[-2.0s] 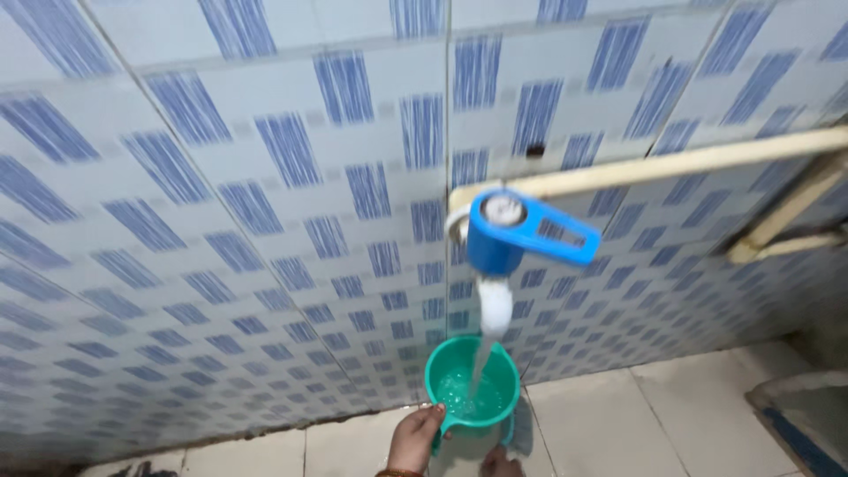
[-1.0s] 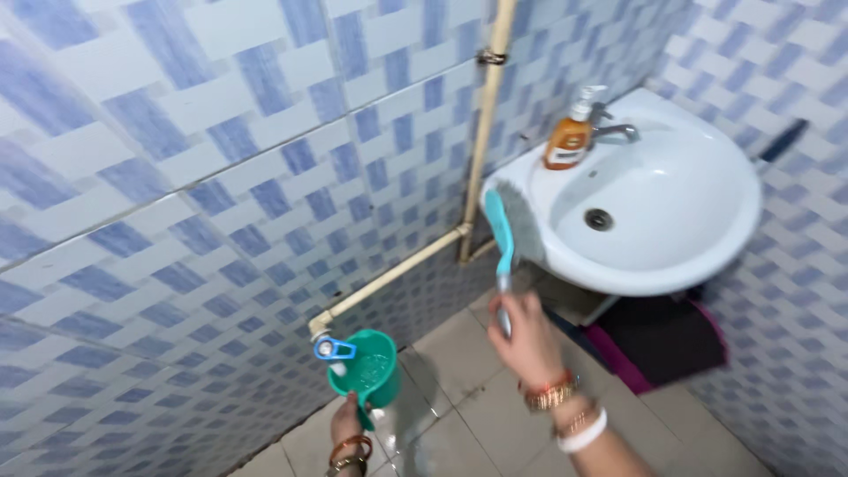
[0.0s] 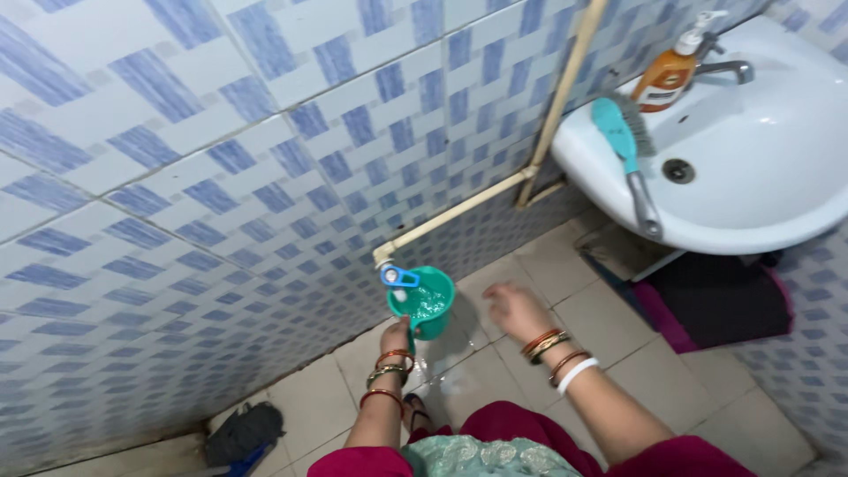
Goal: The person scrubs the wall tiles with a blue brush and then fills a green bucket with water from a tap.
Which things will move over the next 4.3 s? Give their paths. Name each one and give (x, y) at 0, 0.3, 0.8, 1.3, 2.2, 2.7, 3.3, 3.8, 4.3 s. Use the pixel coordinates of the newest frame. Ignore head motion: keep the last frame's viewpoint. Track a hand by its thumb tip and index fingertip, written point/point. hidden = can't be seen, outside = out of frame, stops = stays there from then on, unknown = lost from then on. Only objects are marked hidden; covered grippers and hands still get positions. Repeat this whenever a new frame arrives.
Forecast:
green plastic mug: (424, 299) (419, 305) (410, 323) (411, 321) (408, 321) (407, 323) (411, 323) stops
left hand: (406, 309)/(417, 325) (406, 317)/(414, 324) (383, 303)/(373, 286) (405, 294)/(403, 272) (411, 292)/(404, 270) (405, 294)/(399, 271) stops
right hand: (492, 306)/(489, 293) (403, 325)/(405, 318) (421, 351)/(427, 336) (425, 347)/(426, 333) (420, 348)/(422, 334) (422, 346)/(423, 331) (431, 342)/(429, 328) (437, 340)/(430, 322) (439, 341)/(444, 291)

